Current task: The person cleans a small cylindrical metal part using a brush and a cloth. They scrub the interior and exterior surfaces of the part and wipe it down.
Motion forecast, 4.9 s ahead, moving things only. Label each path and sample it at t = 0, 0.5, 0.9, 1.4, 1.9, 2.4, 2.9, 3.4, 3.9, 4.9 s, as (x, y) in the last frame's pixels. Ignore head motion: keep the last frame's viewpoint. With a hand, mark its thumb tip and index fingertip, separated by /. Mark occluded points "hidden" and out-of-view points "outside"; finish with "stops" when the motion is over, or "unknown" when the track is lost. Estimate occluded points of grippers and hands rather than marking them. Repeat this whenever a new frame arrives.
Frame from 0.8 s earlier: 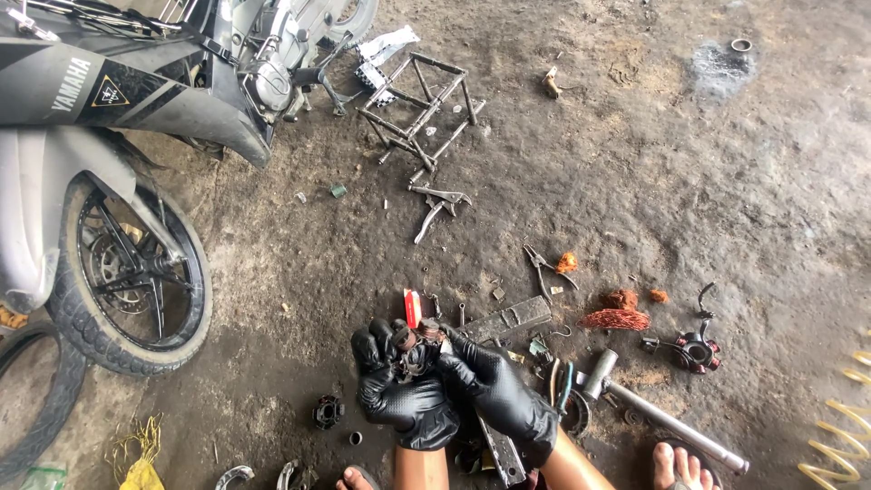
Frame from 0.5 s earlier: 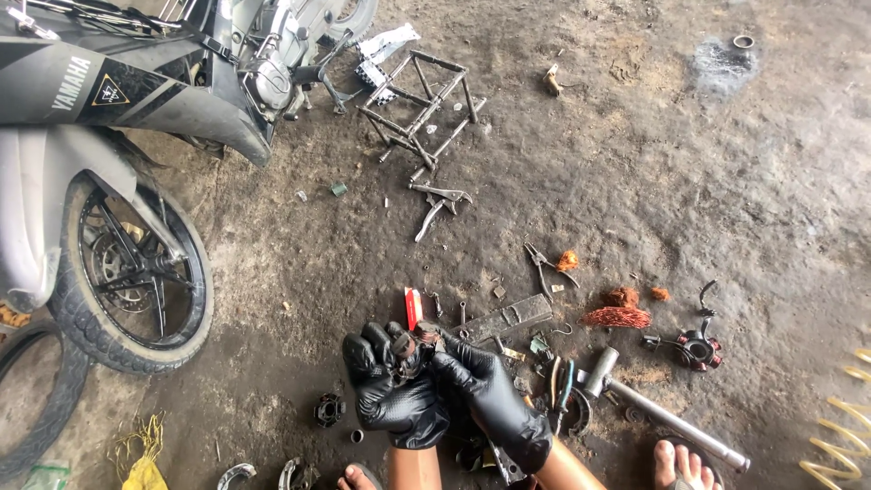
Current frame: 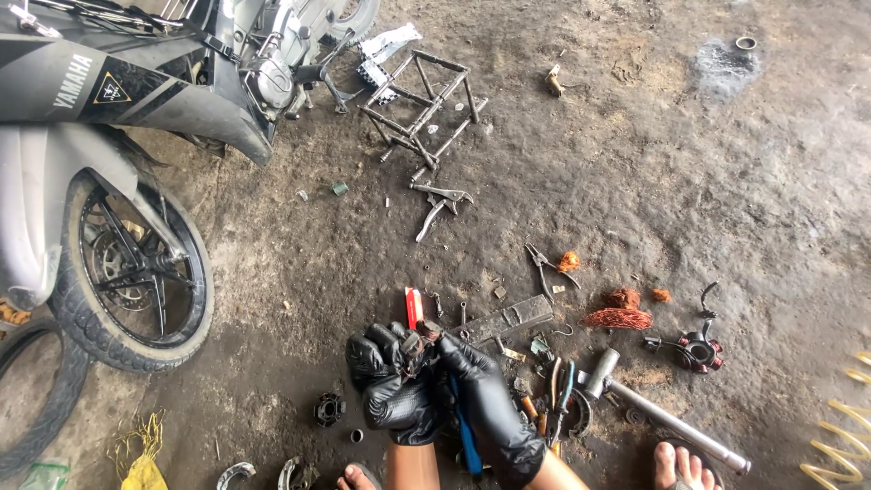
blue-handled utility knife: (465, 433) (473, 432) (483, 411) hidden hidden hidden (488, 430) (489, 429) (485, 432) (476, 439)
left hand: (390, 361)/(391, 352) (410, 369)/(397, 354) (406, 367)/(382, 334) (379, 334)/(374, 303) (404, 318)/(410, 295) (398, 322)/(410, 312) (395, 323)/(406, 313) (376, 322)/(387, 310) (377, 325)/(399, 310) (367, 335)/(385, 334)
right hand: (447, 350)/(431, 346) (458, 346)/(444, 339) (471, 335)/(454, 354) (451, 362)/(445, 345) (444, 382)/(441, 359) (437, 379)/(427, 374) (470, 376)/(467, 364) (452, 364)/(455, 386) (423, 389)/(418, 378) (438, 379)/(419, 390)

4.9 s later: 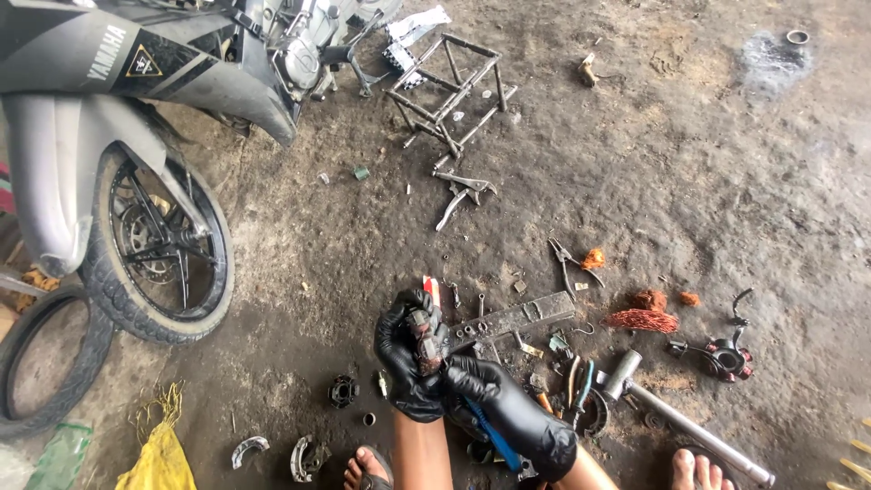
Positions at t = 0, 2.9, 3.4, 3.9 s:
small round metal stator with copper coils: (426, 342) (401, 374) (393, 384) (444, 324)
blue-handled utility knife: (490, 431) hidden hidden (508, 420)
left hand: (385, 320)/(403, 320) (355, 437)/(346, 453) (360, 442)/(349, 455) (413, 286)/(437, 289)
right hand: (455, 369)/(434, 379) outside/(448, 474) (414, 405)/(409, 384) (471, 351)/(458, 335)

